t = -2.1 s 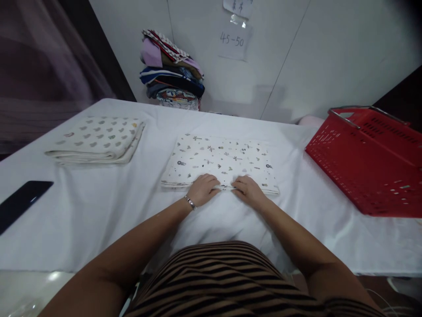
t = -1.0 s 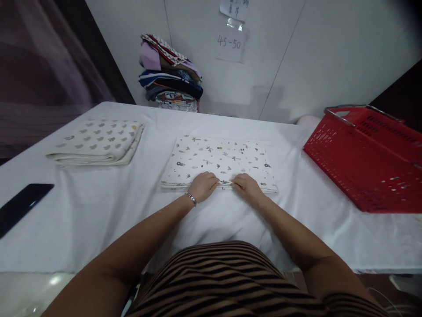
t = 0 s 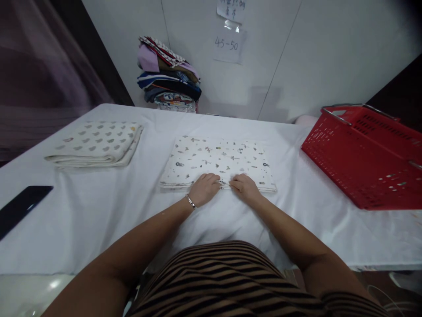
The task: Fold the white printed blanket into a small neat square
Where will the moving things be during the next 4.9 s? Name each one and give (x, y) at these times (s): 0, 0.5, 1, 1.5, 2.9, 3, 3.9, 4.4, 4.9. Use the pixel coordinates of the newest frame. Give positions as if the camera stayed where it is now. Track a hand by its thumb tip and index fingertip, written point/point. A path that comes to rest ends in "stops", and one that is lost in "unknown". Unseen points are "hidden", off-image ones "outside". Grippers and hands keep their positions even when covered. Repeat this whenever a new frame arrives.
left hand: (219, 187)/(220, 188) (221, 186)/(221, 187) (221, 183)/(220, 185) (221, 187)/(221, 186) (174, 185)/(176, 183) (174, 183)/(177, 185) (172, 186)/(174, 188) (172, 187)/(176, 184) (169, 184)/(175, 185)
right hand: (232, 185)/(229, 185) (231, 186)/(228, 185) (229, 186)/(228, 184) (231, 185)/(229, 186) (222, 190)/(218, 185) (216, 188)/(213, 185) (203, 186)/(204, 189) (201, 189)/(200, 187) (199, 188)/(197, 187)

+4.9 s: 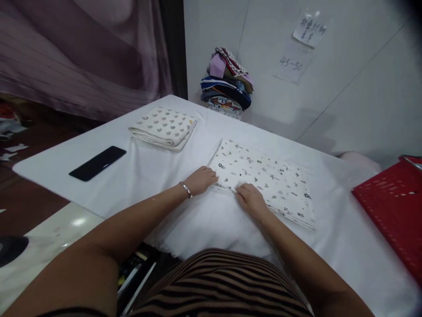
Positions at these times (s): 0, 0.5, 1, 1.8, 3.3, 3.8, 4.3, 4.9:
white blanket with small colorful prints: (263, 180) (263, 180) (263, 181) (263, 179) (255, 177) (266, 181) (271, 189) (270, 189)
left hand: (212, 180)/(215, 183) (208, 185)/(214, 186) (206, 183)/(212, 182) (210, 174)/(206, 174) (213, 172)/(205, 169) (218, 183)/(212, 184) (230, 181)/(221, 182) (225, 168)/(228, 168)
right hand: (237, 194)/(234, 192) (237, 195)/(234, 192) (237, 196)/(234, 192) (244, 197)/(239, 190) (302, 197)/(305, 200) (314, 204)/(315, 208) (298, 196)/(298, 191) (227, 154)/(233, 155)

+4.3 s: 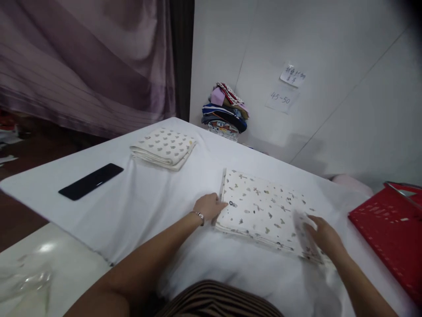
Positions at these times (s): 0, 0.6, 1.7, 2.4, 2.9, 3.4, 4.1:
left hand: (227, 203)/(218, 204) (223, 189)/(225, 189) (227, 173)/(228, 176) (227, 172)/(225, 176) (229, 173)/(225, 177) unknown
right hand: (297, 221)/(296, 215) (225, 175)/(230, 176) (240, 174)/(238, 170) (239, 177)/(238, 173) (236, 175)/(234, 172) (229, 180)/(229, 178) (228, 181)/(227, 182)

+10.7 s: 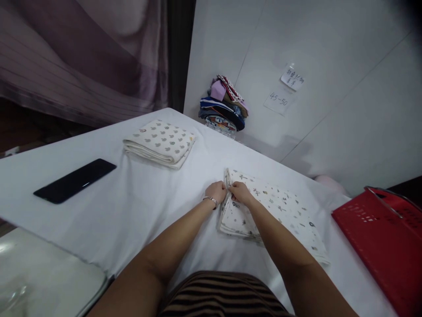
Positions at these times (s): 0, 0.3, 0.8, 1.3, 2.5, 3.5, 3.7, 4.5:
left hand: (224, 189)/(225, 190) (225, 190)/(225, 189) (230, 191)/(225, 190) (228, 194)/(226, 191) (227, 194)/(226, 193) (227, 172)/(228, 174) stops
right hand: (229, 190)/(231, 190) (228, 189)/(230, 191) (230, 188)/(230, 192) (234, 184)/(232, 181) (229, 184)/(229, 176) stops

